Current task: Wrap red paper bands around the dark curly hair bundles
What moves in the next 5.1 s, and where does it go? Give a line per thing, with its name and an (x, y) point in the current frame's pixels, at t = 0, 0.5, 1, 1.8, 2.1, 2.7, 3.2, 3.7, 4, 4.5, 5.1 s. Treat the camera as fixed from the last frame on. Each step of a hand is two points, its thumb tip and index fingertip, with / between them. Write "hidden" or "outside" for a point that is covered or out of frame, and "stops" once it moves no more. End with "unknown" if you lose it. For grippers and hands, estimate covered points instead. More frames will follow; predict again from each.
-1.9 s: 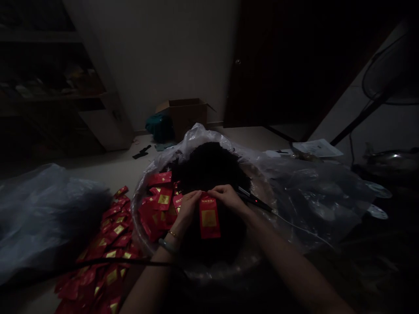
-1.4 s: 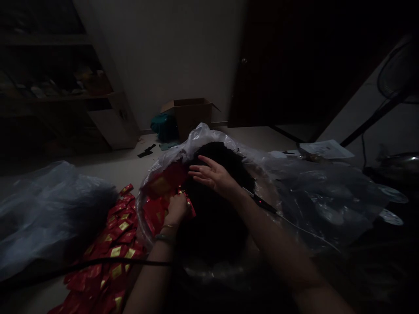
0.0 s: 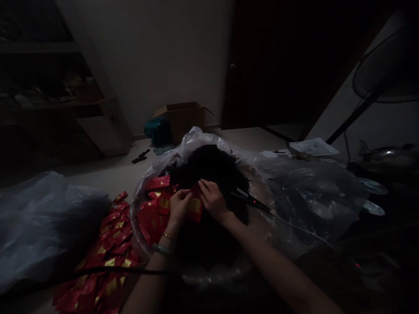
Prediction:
red foil packet with gold label: (194, 205) (198, 207) (202, 207) (207, 201) (207, 200) (199, 196) (192, 190) (192, 191) (195, 190) (201, 194) (205, 197)
handful of dark curly tea leaves: hidden hidden hidden hidden hidden hidden hidden hidden (208, 179) (215, 186) (218, 181)
left hand: (194, 193)/(192, 192) (197, 193)/(196, 193) (201, 198)/(201, 202) (208, 211)/(207, 192) (203, 209)/(205, 192) (197, 202)/(197, 191) (192, 197)/(186, 186) (196, 196)/(187, 188) (202, 195)/(190, 188) (194, 193)/(194, 192) (195, 193)/(197, 195)
right hand: (201, 193)/(195, 182) (203, 191)/(199, 191) (204, 211)/(204, 209) (210, 188)/(207, 200) (209, 187)/(206, 199) (222, 171)/(214, 178) (208, 176)/(211, 173) (205, 181)/(208, 171) (205, 182)/(205, 176) (213, 176)/(215, 177) (215, 172)/(214, 174)

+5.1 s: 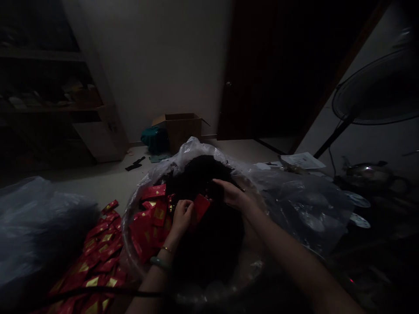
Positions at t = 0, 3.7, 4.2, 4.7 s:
red foil packet with gold label: (201, 208) hidden (191, 215) (190, 221)
handful of dark curly tea leaves: (215, 191) (196, 190) (190, 193) hidden
right hand: (212, 182)/(211, 184) (198, 194)/(188, 189) (196, 200)/(184, 190) (193, 214)/(191, 210)

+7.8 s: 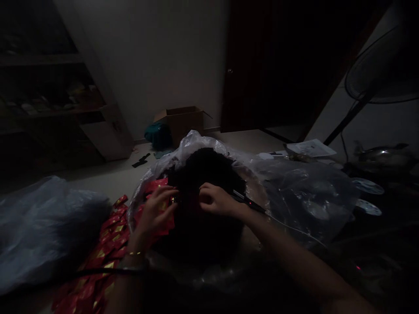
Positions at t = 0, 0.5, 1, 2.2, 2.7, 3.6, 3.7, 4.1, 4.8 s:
red foil packet with gold label: (194, 206) (213, 199) (210, 204) hidden hidden (213, 213) (213, 212) (211, 220) (211, 220)
right hand: (200, 204)/(199, 202) (220, 194)/(220, 191) (218, 191)/(219, 194) (214, 208)/(216, 207) (211, 208)/(210, 209) (210, 195)/(214, 195) (211, 194)/(215, 196) (208, 203)/(208, 199) (210, 199)/(211, 202)

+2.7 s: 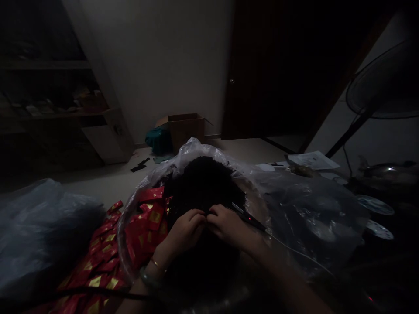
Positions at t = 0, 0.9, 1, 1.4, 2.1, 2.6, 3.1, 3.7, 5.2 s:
red foil packet with gold label: hidden (209, 230) (210, 230) (207, 238) (207, 239) (204, 225) (203, 223) (207, 232) (207, 233)
black corded handheld heat sealer: (249, 218) (249, 218) (249, 218) (249, 218) (249, 218) (245, 212) (244, 207) (216, 217) (216, 216)
left hand: (201, 224)/(207, 223) (199, 211)/(196, 212) (200, 212)/(196, 213) (204, 217)/(202, 216) (208, 214)/(209, 219) (214, 222)/(213, 216) (213, 220)/(212, 215) (223, 232)/(219, 226) (223, 233)/(219, 225)
right hand: (208, 224)/(207, 224) (207, 210)/(211, 210) (208, 209)/(212, 211) (205, 219)/(205, 213) (207, 214)/(208, 217) (235, 219)/(232, 203) (233, 213)/(233, 205) (214, 224)/(209, 221) (212, 221)/(208, 215)

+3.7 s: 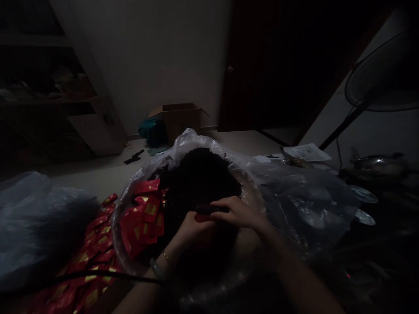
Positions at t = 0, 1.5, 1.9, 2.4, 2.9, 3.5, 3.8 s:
black corded handheld heat sealer: (213, 208) (213, 207) (211, 208) (237, 198) (249, 213) stops
left hand: (220, 223)/(216, 217) (220, 224)/(216, 216) (220, 224)/(215, 216) (206, 207)/(203, 204) (205, 206)/(205, 209) (198, 202)/(202, 205) (199, 204)/(200, 210)
right hand: (211, 215)/(206, 212) (209, 213)/(205, 206) (208, 214)/(204, 207) (229, 199)/(231, 197) (203, 205)/(204, 208) (208, 206)/(211, 197) (207, 206)/(211, 194)

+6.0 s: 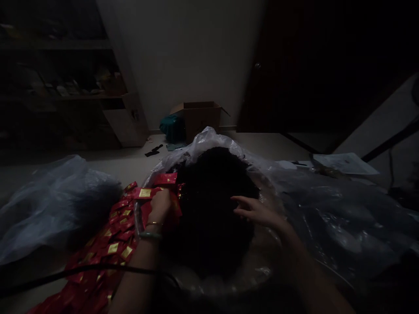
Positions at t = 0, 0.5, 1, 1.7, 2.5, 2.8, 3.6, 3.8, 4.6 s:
red foil packet with gold label: (174, 206) (174, 201) (187, 205) (217, 214) (217, 210) (222, 211) (221, 207) (220, 208) (203, 199)
right hand: (233, 212)/(229, 200) (233, 214)/(226, 203) (230, 206)/(226, 193) (227, 201)/(223, 186) (221, 212)/(218, 214) (214, 217)/(223, 227) (222, 203)/(217, 206) (220, 203)/(215, 206) (230, 185)/(219, 187)

